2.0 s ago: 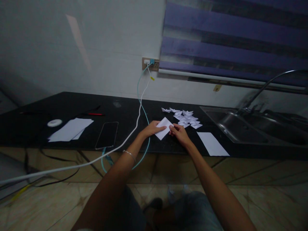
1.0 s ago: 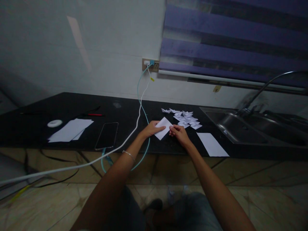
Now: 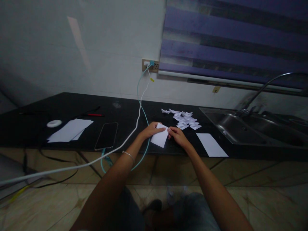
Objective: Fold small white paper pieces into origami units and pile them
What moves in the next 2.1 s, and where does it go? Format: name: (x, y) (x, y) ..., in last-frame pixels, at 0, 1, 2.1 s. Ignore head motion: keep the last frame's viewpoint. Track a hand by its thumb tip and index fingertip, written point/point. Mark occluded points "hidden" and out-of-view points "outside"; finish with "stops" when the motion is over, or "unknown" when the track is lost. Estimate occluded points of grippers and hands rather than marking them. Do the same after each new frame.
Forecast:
folded white paper piece: (160, 135) (164, 135) (166, 133)
left hand: (166, 129)/(164, 130) (164, 123)/(162, 131) (165, 125)/(162, 135)

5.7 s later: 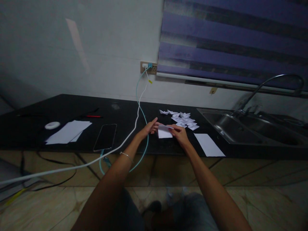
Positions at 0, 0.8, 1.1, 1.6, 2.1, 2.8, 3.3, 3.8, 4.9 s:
left hand: (159, 119)/(162, 127) (166, 135)/(166, 137) (166, 134)/(166, 135) (166, 134)/(165, 136) (165, 134)/(166, 135) (164, 133)/(162, 137) (165, 137)/(161, 139) stops

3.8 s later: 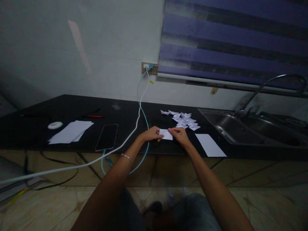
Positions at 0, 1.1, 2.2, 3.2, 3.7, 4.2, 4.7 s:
left hand: (166, 138)/(161, 140) (167, 138)/(163, 141) (165, 132)/(162, 137) (166, 132)/(162, 139) (165, 128)/(161, 138) stops
right hand: (169, 130)/(168, 132) (167, 133)/(166, 132) (166, 134)/(165, 134) (167, 132)/(167, 131) (168, 132)/(168, 127) (166, 134)/(167, 131) (163, 140)/(166, 136)

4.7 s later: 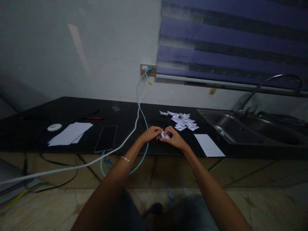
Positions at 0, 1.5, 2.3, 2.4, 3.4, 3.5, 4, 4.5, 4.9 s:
left hand: (163, 130)/(163, 136) (163, 130)/(163, 129) (164, 133)/(165, 132) (164, 132)/(165, 131) (163, 130)/(161, 130) (163, 130)/(162, 129) (163, 130)/(162, 130) (163, 130)/(161, 130) (163, 130)/(164, 132)
right hand: (161, 140)/(165, 137) (166, 132)/(164, 133) (167, 130)/(166, 130) (166, 131)/(166, 131) stops

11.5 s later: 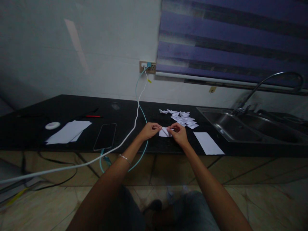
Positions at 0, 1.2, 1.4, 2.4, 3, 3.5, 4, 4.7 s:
folded white paper piece: (164, 132) (164, 133) (164, 133) (163, 133) (165, 128) (164, 126) stops
left hand: (163, 128)/(163, 129) (163, 129)/(162, 133) (163, 129)/(161, 133) (165, 137)/(162, 140) (163, 127)/(161, 131) (162, 126)/(163, 127) stops

